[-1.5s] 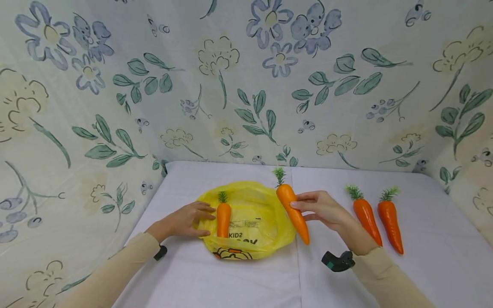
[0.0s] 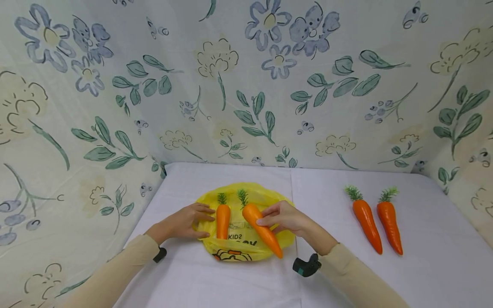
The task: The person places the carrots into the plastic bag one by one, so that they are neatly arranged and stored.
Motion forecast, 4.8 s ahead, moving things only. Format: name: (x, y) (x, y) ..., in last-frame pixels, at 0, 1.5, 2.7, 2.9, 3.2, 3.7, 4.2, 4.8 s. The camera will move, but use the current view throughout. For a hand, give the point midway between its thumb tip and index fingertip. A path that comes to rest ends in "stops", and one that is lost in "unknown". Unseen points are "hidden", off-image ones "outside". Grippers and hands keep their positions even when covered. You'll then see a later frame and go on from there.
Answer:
orange toy carrot: (260, 227) (248, 227) (243, 222) (241, 222) (239, 222) (236, 222) stops
right hand: (262, 220) (251, 221) (246, 217) (244, 217) (243, 217) (241, 218) stops

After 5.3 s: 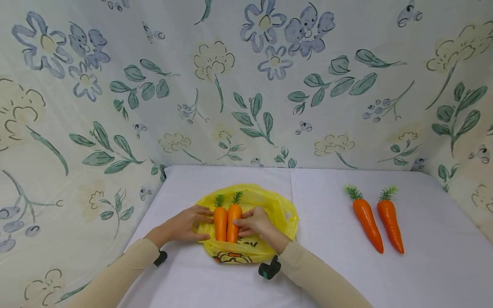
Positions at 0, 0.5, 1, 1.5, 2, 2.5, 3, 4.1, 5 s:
right hand: (241, 221) (240, 220) (242, 219) (247, 210) (266, 195) (286, 187) (302, 185) (334, 188) (380, 188)

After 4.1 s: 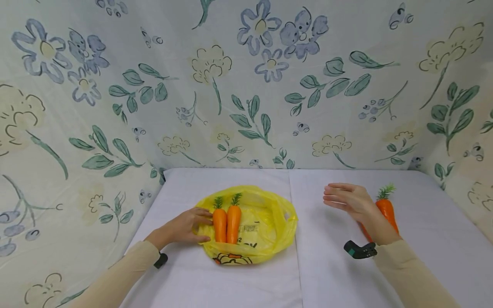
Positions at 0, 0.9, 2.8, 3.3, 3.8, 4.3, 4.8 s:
right hand: (332, 187) (377, 187) unknown

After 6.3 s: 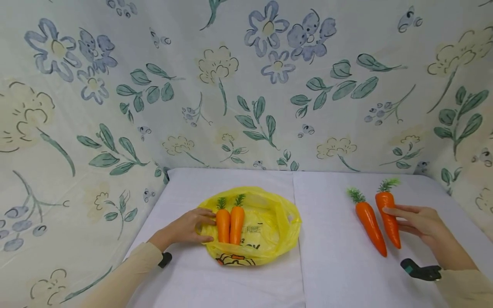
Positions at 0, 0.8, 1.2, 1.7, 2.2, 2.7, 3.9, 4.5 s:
dark orange toy carrot: (388, 216) (376, 214) (365, 214) (354, 217) (348, 218) (337, 218) (306, 226) (289, 231)
right hand: (401, 208) (385, 205) (374, 205) (361, 207) (354, 207) (342, 207) (306, 215) (288, 220)

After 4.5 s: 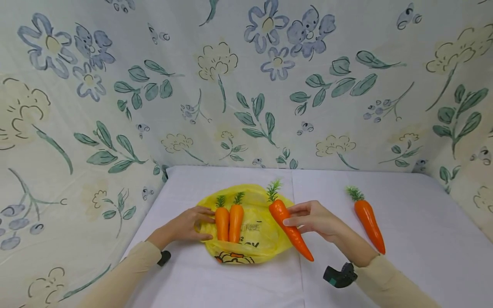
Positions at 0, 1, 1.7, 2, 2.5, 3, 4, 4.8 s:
dark orange toy carrot: (289, 228) (269, 234) (264, 236) (262, 233) (257, 225) (254, 226) (251, 225) (250, 225)
right hand: (288, 217) (268, 227) (263, 231) (262, 227) (258, 220) (257, 220) stops

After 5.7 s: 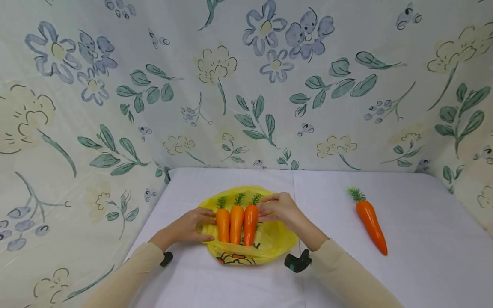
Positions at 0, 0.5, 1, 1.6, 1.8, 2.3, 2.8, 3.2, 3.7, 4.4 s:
right hand: (263, 204) (296, 186) (330, 183) (351, 183) (358, 184) (377, 190) (378, 203) (380, 207) (382, 210) (378, 214)

